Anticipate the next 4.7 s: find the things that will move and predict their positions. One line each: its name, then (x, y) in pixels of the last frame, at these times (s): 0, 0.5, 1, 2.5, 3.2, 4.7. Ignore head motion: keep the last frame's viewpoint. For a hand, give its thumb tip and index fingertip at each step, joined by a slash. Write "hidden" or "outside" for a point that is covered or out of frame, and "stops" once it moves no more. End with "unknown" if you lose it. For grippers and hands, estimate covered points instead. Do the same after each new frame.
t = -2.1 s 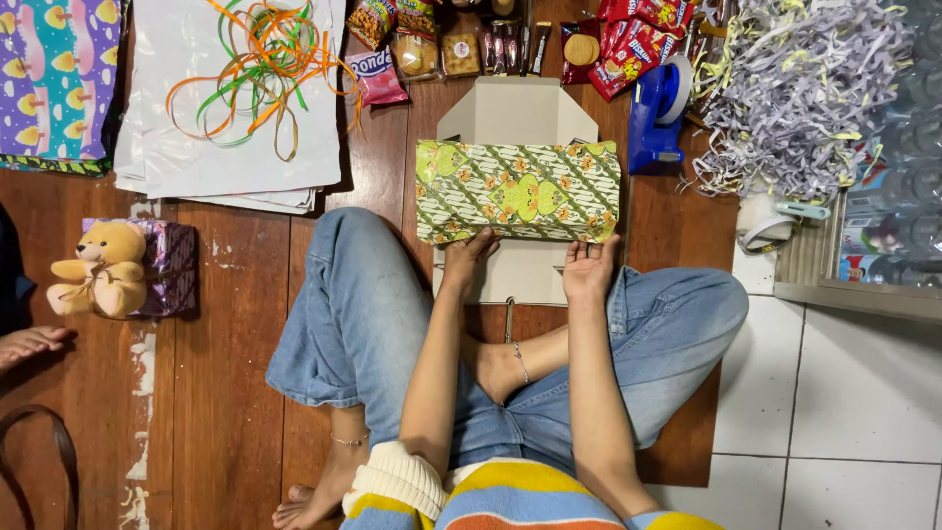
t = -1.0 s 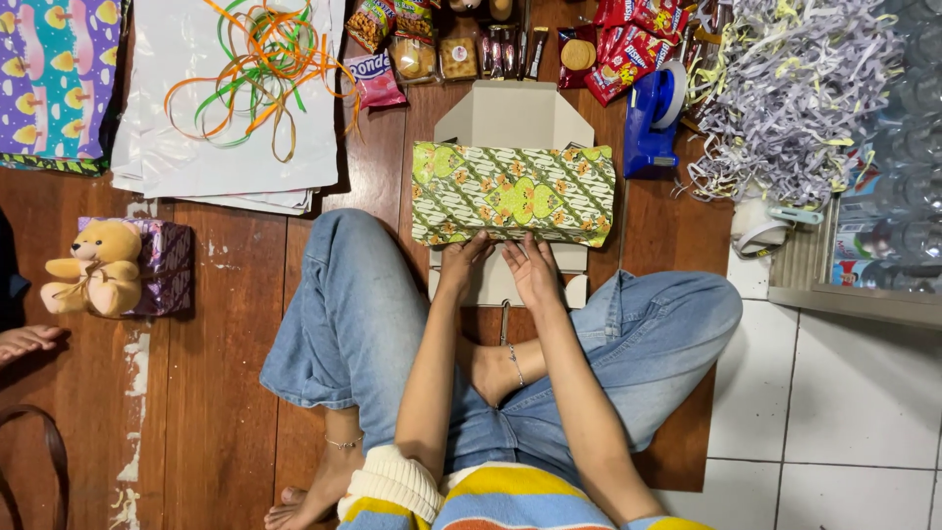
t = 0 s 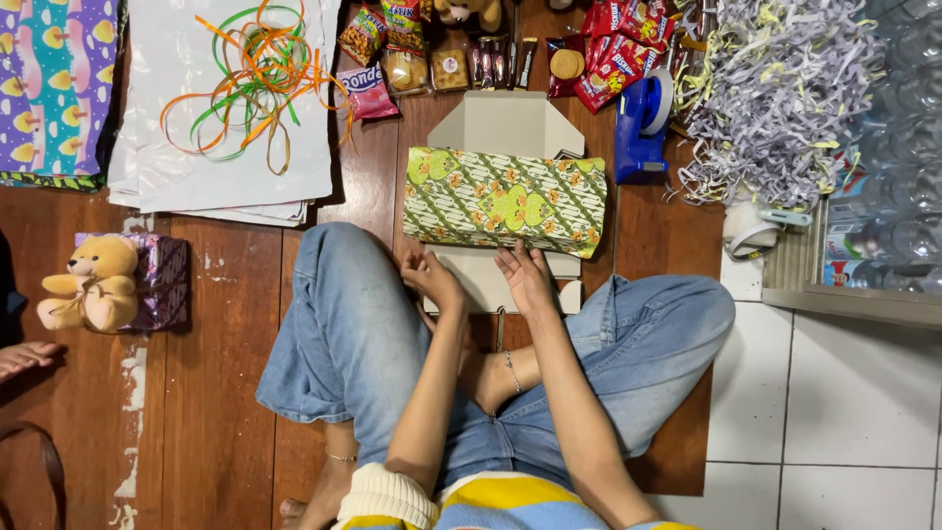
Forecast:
left hand: (430, 253)/(407, 254) (476, 237)/(472, 237) (474, 233)/(472, 235) (491, 228)/(523, 163) (492, 222)/(514, 156) (493, 223)/(515, 157)
right hand: (520, 242)/(524, 249) (519, 238)/(520, 244) (517, 238)/(519, 241) (522, 249)/(514, 247) (655, 140)/(652, 148) (540, 241)/(542, 228)

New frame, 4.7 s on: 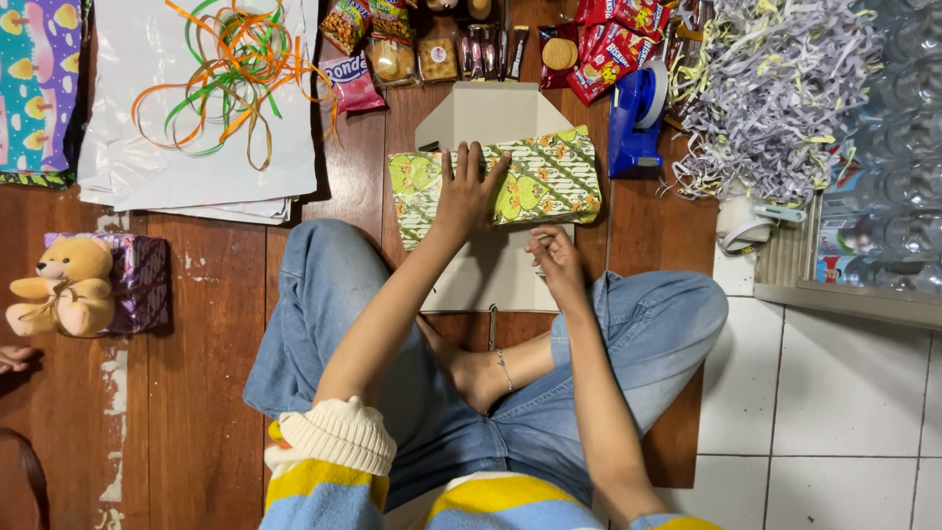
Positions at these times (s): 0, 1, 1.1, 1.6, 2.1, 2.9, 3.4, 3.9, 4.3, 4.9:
left hand: (485, 221)/(508, 154) (488, 228)/(508, 154) (487, 224)/(508, 153) (486, 219)/(509, 152) (487, 224)/(507, 152) (505, 246)/(508, 165) (482, 245)/(490, 235) (442, 227)/(438, 206) (475, 226)/(460, 202) (453, 225)/(446, 208)
right hand: (533, 240)/(535, 227) (510, 229)/(526, 233) (509, 228)/(526, 232) (511, 228)/(529, 231) (514, 231)/(530, 226) (543, 216)/(551, 223) (472, 172)/(481, 151) (552, 210)/(533, 197) (530, 220)/(542, 206) (556, 240)/(553, 217)

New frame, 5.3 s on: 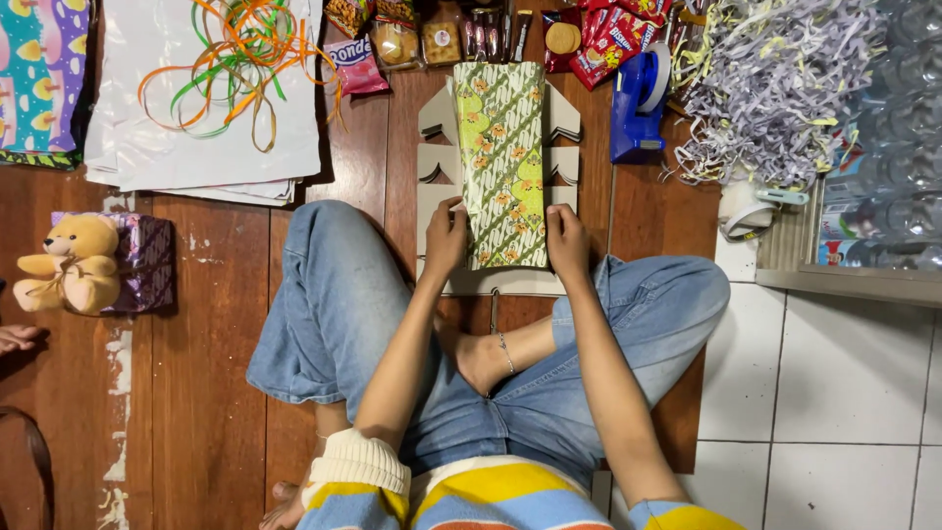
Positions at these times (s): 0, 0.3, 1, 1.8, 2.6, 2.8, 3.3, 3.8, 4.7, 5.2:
left hand: (463, 209)/(462, 199) (469, 206)/(464, 200) (473, 208)/(464, 224) (469, 213)/(478, 239) (474, 213)/(476, 240) (474, 214)/(475, 240) (471, 209)/(480, 235) (473, 211)/(478, 234) (483, 219)/(480, 234) (480, 224)/(470, 234)
right hand: (551, 209)/(544, 211) (558, 205)/(546, 213) (549, 211)/(542, 223) (548, 210)/(539, 245) (535, 213)/(530, 234) (532, 210)/(525, 231) (532, 220)/(531, 238) (515, 223)/(521, 242) (508, 233)/(517, 258) (517, 234)/(528, 249)

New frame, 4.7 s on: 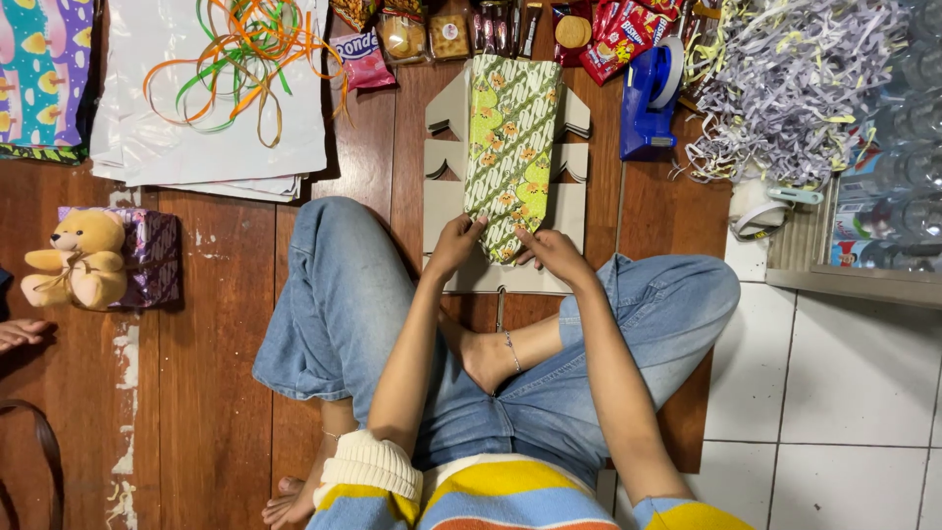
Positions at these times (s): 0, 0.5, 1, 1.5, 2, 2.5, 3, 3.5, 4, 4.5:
left hand: (489, 217)/(486, 232) (486, 222)/(475, 232) (490, 223)/(473, 230) (493, 224)/(478, 231) (481, 232)/(455, 198) (468, 226)/(465, 204) (464, 224)/(464, 174) (463, 222)/(473, 173) (465, 226)/(476, 175) (459, 215)/(490, 172)
right hand: (514, 232)/(523, 256) (523, 232)/(534, 248) (523, 229)/(532, 242) (519, 232)/(529, 245) (530, 239)/(544, 232) (542, 232)/(545, 212) (540, 239)/(546, 214) stops

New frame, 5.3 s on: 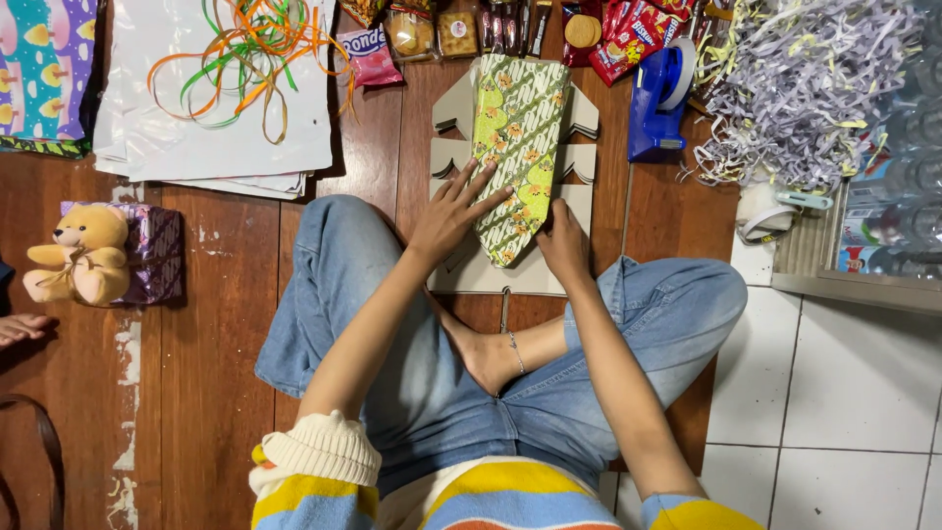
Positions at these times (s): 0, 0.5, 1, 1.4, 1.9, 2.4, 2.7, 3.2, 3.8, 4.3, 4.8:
left hand: (477, 204)/(513, 188) (470, 205)/(516, 198) (451, 207)/(515, 219) (457, 212)/(514, 220) (463, 214)/(509, 223) (469, 225)/(509, 222) (478, 235)/(506, 223) (490, 231)/(504, 222) (470, 215)/(495, 183) (467, 212)/(496, 192) (484, 203)/(501, 195)
right hand: (543, 232)/(550, 209) (536, 236)/(549, 207) (536, 238)/(550, 209) (540, 237)/(546, 229) (526, 233)/(512, 226) (526, 242)/(510, 224) (516, 248)/(510, 226) (516, 244)/(508, 230) (570, 225)/(556, 201) (548, 230)/(542, 189) (548, 229)/(539, 191)

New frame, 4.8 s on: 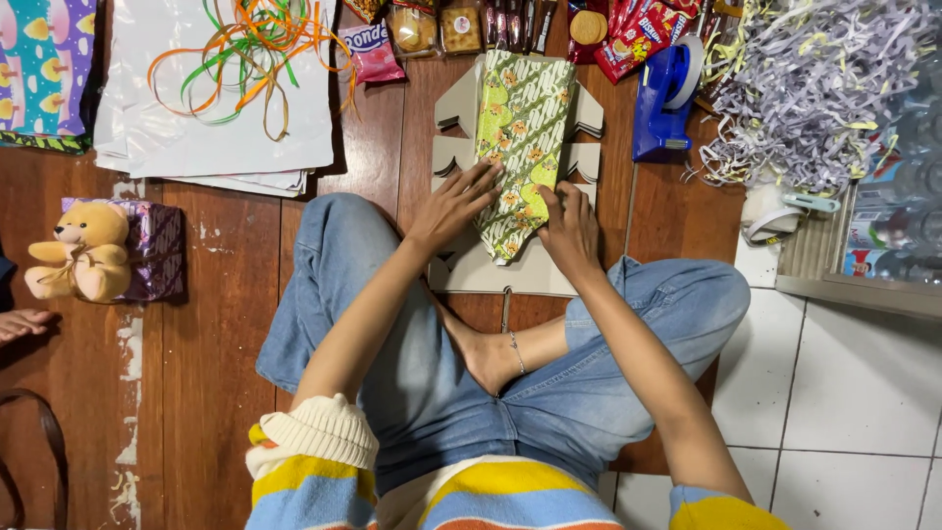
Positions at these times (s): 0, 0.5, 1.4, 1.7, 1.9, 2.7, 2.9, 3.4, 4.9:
box wrapped in green patterned paper: (523, 150) (523, 150) (524, 145) (523, 145) (524, 144) (523, 138) (517, 136) stops
left hand: (485, 200)/(503, 192) (492, 200)/(510, 188) (489, 211)/(515, 216) (488, 233)/(513, 218) (490, 234)/(514, 215) (501, 220)/(509, 212) (504, 223)/(506, 208) (505, 208)/(499, 207) (511, 213)/(504, 209)
right hand: (550, 227)/(541, 188) (551, 223)/(544, 187) (553, 218)/(526, 214) (546, 222)/(531, 218) (539, 228)/(532, 221) (534, 222)/(535, 215) (535, 207)/(534, 211) (530, 211)/(525, 204) (530, 207)/(527, 205)

